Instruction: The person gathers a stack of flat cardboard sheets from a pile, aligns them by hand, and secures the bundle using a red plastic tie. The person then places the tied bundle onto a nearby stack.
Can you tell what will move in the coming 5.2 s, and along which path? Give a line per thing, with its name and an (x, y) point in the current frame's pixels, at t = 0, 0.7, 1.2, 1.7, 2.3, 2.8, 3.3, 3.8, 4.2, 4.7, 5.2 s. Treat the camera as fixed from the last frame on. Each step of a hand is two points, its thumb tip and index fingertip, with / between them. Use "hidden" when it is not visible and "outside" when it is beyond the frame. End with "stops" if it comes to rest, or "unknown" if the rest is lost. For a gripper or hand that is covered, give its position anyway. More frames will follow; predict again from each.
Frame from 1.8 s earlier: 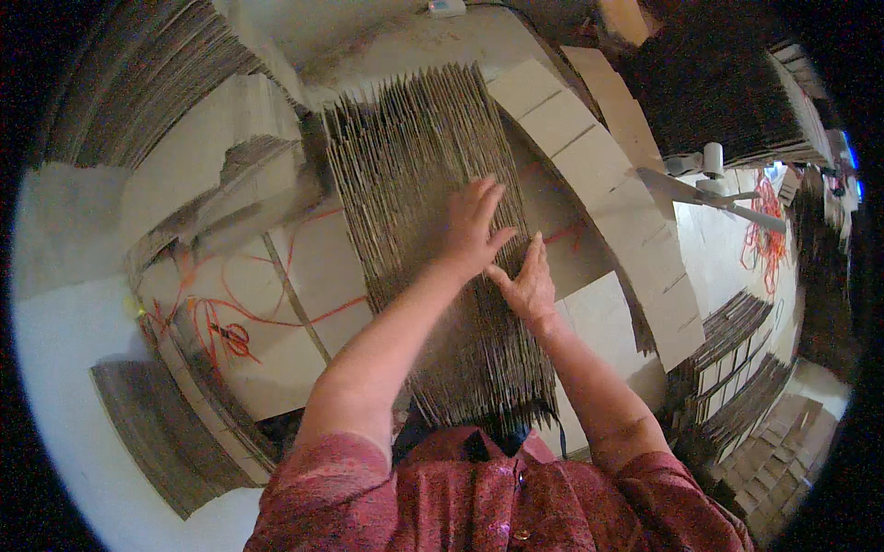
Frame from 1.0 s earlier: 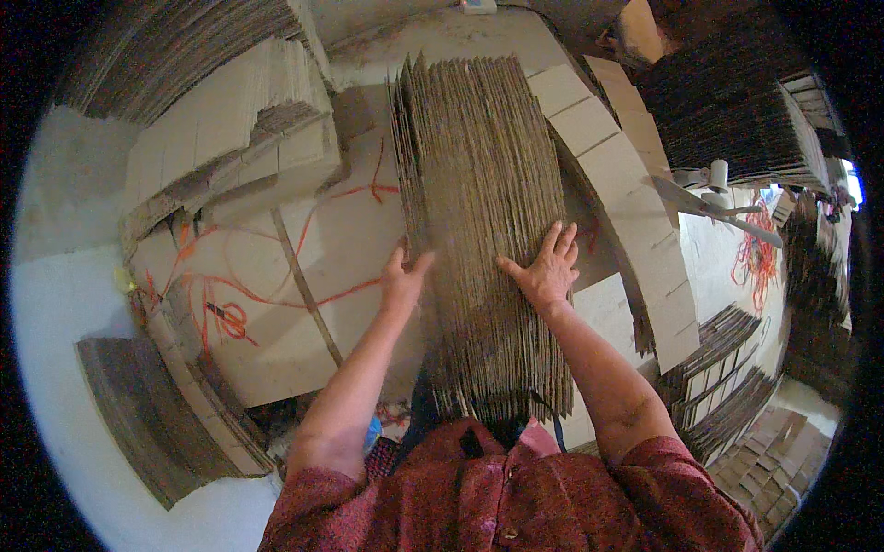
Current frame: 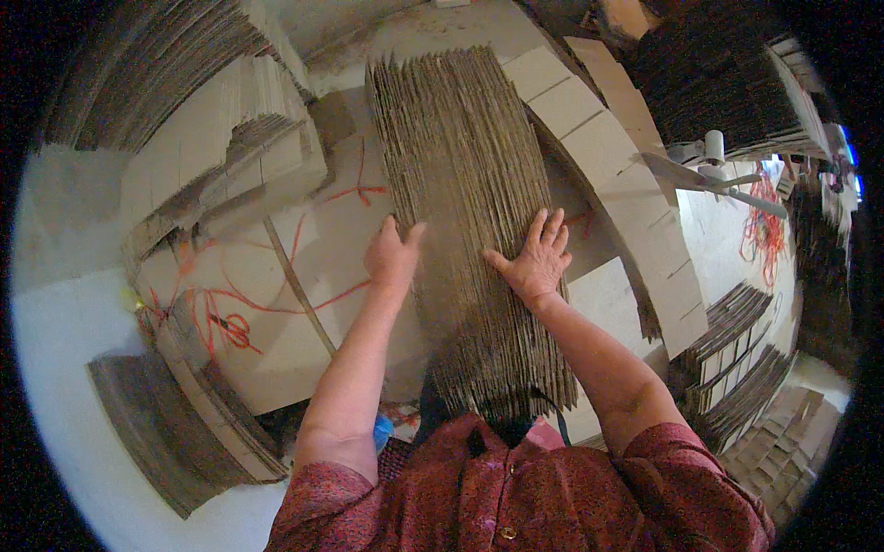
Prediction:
left hand: (417, 223)/(393, 225) (381, 243)/(365, 236) (357, 244)/(342, 237) (417, 255)/(390, 248) (381, 258)/(363, 253) (417, 218)/(391, 213) (410, 219)/(381, 212) (424, 218)/(384, 198) (407, 220)/(358, 193) (373, 230)/(332, 202) (420, 247)/(377, 213)

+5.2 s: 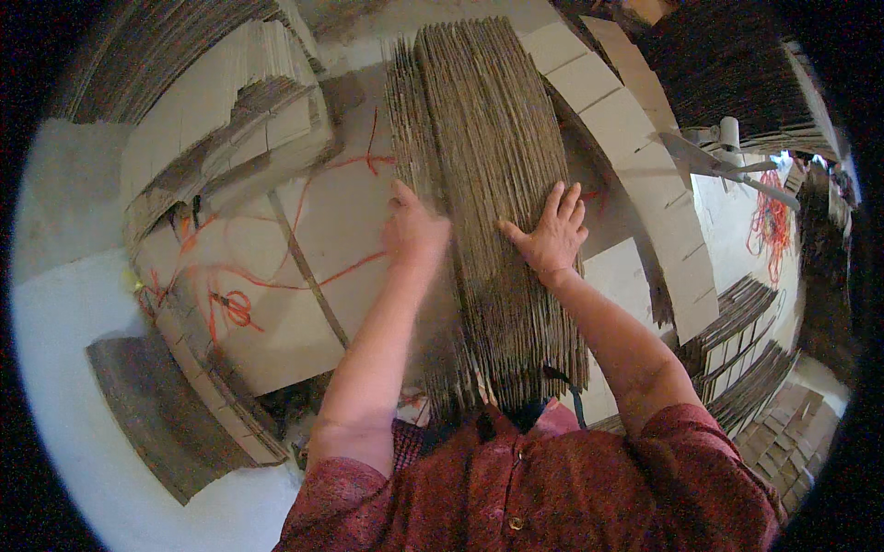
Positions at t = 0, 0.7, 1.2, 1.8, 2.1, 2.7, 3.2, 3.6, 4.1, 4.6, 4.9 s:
thick stack of flat cardboard sheets: (492, 215) (492, 210) (490, 209) (475, 209) (458, 199) (459, 229) (463, 218) (487, 212) (499, 208) (486, 214) (463, 219)
red plastic tie strip: (356, 160) (356, 160) (356, 160) (356, 160) (356, 160) (356, 160) (356, 160) (356, 160) (563, 165) (584, 169) (547, 173)
left hand: (434, 219)/(389, 183) (443, 215)/(400, 178) (439, 213)/(407, 192) (420, 214)/(419, 202) (382, 197)/(402, 193) (386, 247)/(377, 242) (521, 206)/(526, 188) (513, 208)/(516, 193) (510, 210)/(510, 193) (517, 210)/(517, 194) (522, 209)/(520, 192)

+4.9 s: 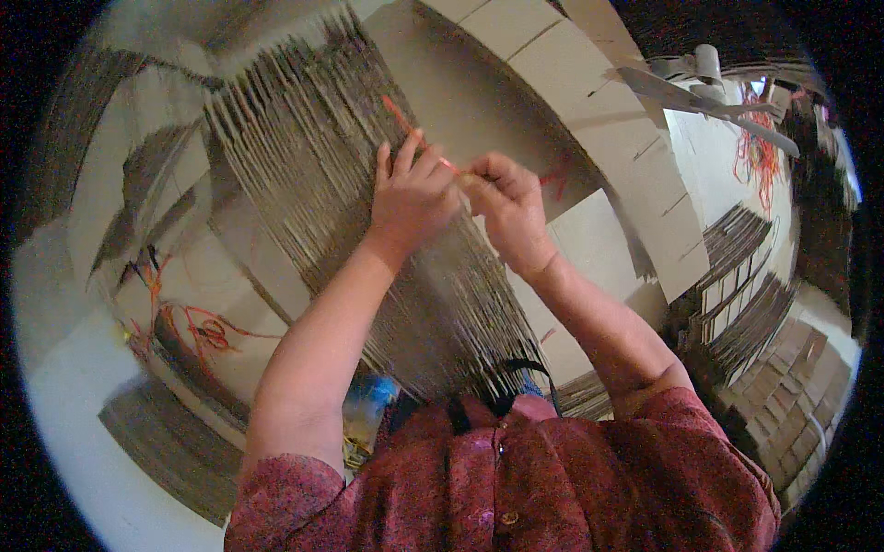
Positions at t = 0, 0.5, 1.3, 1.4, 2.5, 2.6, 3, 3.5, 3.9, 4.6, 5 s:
thick stack of flat cardboard sheets: (370, 228) (384, 214) (393, 210) (393, 209) (403, 211) stops
red plastic tie strip: (445, 163) (376, 183) (334, 231) (331, 234) (294, 251) (294, 255) (268, 271) (273, 270) (277, 253) (289, 257) (290, 253)
left hand: (451, 188)/(445, 168) (459, 183)/(457, 157) (337, 266)/(322, 255) (336, 267)/(324, 256) (314, 264)/(317, 263) (318, 263)/(319, 261) (328, 228)/(333, 223) (311, 256)/(317, 250) (189, 264)/(198, 248) (298, 250)/(304, 247) (285, 250)/(295, 253)
right hand: (466, 177)/(464, 180) (396, 180)/(394, 184) (312, 263)/(299, 258) (313, 264)/(300, 260) (320, 247)/(300, 250) (319, 243)/(300, 247) (307, 233)/(298, 231) (306, 241)/(292, 243) (306, 251)/(300, 248) (303, 255)/(295, 252) (297, 235)/(309, 237)

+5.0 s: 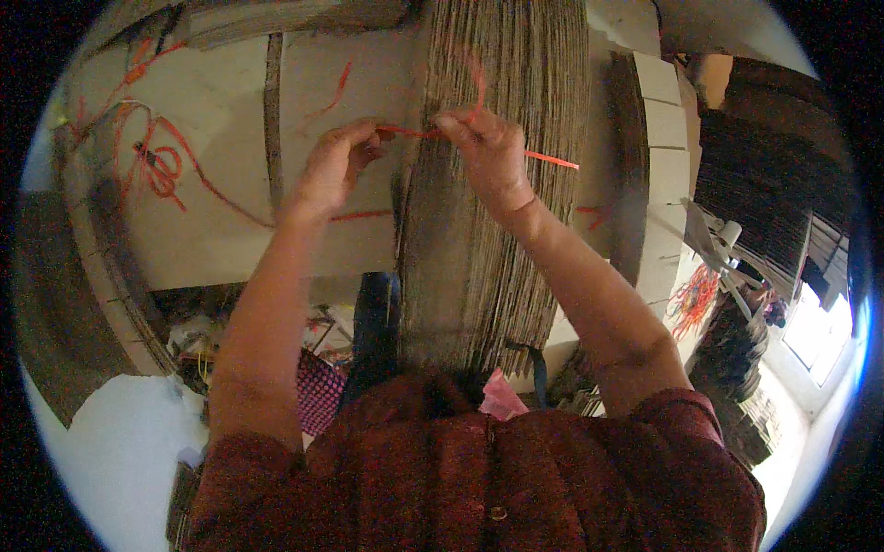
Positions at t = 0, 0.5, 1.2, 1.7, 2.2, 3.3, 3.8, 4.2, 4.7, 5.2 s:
red plastic tie strip: (428, 134) (436, 140) (436, 144) (444, 143) (460, 141) (410, 135) (415, 131) (429, 137) (425, 142) (432, 146)
left hand: (373, 125)/(379, 136) (398, 101)/(396, 112) (400, 103)/(409, 110) (420, 113)/(404, 110) (434, 122)/(427, 125) (386, 104)/(397, 110) (415, 131)/(417, 127) (426, 140)/(426, 134) (412, 127)/(419, 133) (400, 118)/(401, 114)
right hand: (443, 124)/(450, 135) (493, 92)/(482, 118) (482, 93)/(468, 130) (489, 118)/(476, 156) (507, 69)/(500, 91) (426, 140)/(421, 130) (434, 138)/(431, 123) (435, 141)/(439, 123) (432, 152)/(437, 144) (450, 152)/(461, 149)

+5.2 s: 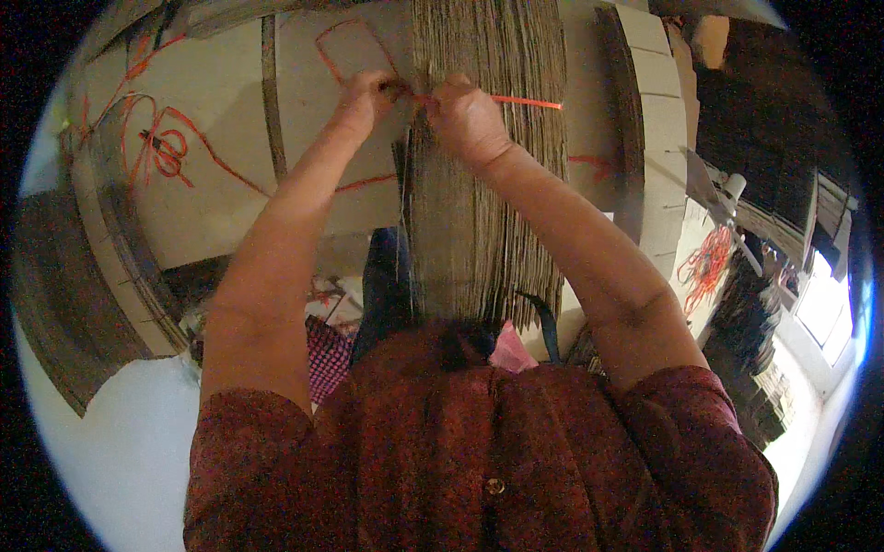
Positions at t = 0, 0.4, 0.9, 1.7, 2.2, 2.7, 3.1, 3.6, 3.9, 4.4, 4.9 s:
thick stack of flat cardboard sheets: (483, 141) (477, 145) (497, 127) (498, 127) (508, 133) (482, 129) (474, 129) (483, 126) (479, 125) (473, 131) (473, 131)
red plastic tie strip: (418, 101) (421, 92) (427, 53) stops
red plastic tie strip: (365, 182) (365, 182) (365, 182) (552, 141) (553, 155) (559, 141) (517, 139) (401, 143) (383, 145) (378, 133) (363, 147)
left hand: (388, 80)/(389, 77) (397, 128)/(377, 127) (533, 195)/(554, 175) (527, 191)/(535, 179) (535, 195)/(543, 183) (535, 198)/(547, 176) (526, 190)/(536, 164) (416, 188)/(404, 166) (420, 188)/(416, 177) (364, 153)/(362, 132) (391, 181)/(386, 185)
right hand: (437, 105)/(447, 101) (541, 193)/(541, 192) (540, 155)/(536, 170) (544, 136)/(539, 137) (535, 152)/(527, 149) (550, 159)/(544, 155) (506, 145)/(505, 142) (423, 158)/(412, 148) (398, 155)/(383, 145) (389, 141)/(389, 136) (389, 142)/(381, 136)

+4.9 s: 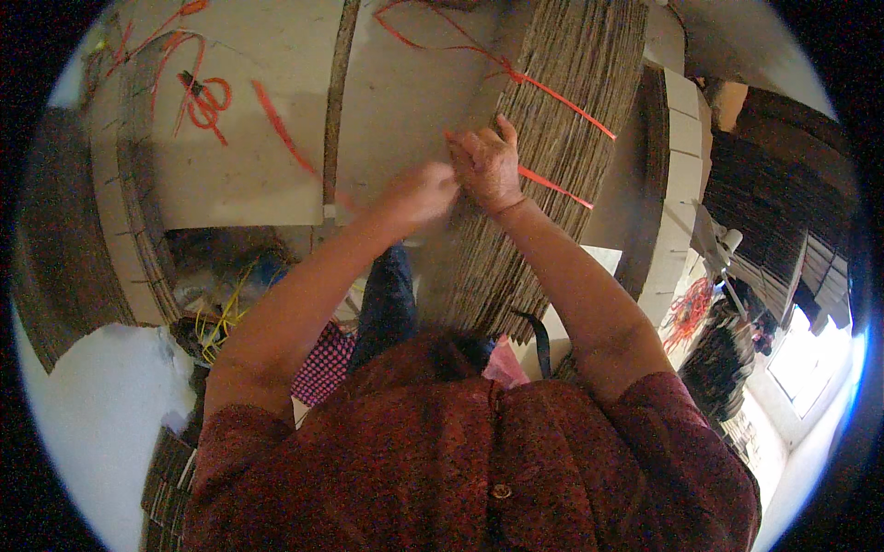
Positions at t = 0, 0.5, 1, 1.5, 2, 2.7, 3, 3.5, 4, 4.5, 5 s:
thick stack of flat cardboard sheets: (539, 152) (539, 152) (539, 152) (539, 152) (539, 152) (539, 152) (539, 163) (551, 163) (546, 157) (555, 158) (562, 161)
red plastic tie strip: (450, 144) (458, 130) (452, 150) (446, 151) (468, 148) (474, 151) (473, 155) (486, 158) stops
left hand: (450, 185)/(440, 187) (308, 75)/(340, 81) (443, 156)/(451, 149) (447, 157)/(452, 155) (445, 145)/(447, 130) (451, 138)/(455, 146) (450, 118)/(454, 129) (468, 154)/(463, 149) (476, 155)/(465, 155) (466, 153)/(468, 156) (455, 115)/(461, 125)
right hand: (457, 147)/(451, 139) (456, 157)/(451, 161) (454, 165)/(450, 160) (457, 161)/(459, 152) (473, 163)/(479, 156) (517, 123)/(503, 141) (510, 121)/(504, 135) (539, 132)/(533, 129) (537, 157)/(553, 137) (504, 135)/(492, 142) (530, 138)/(521, 155)

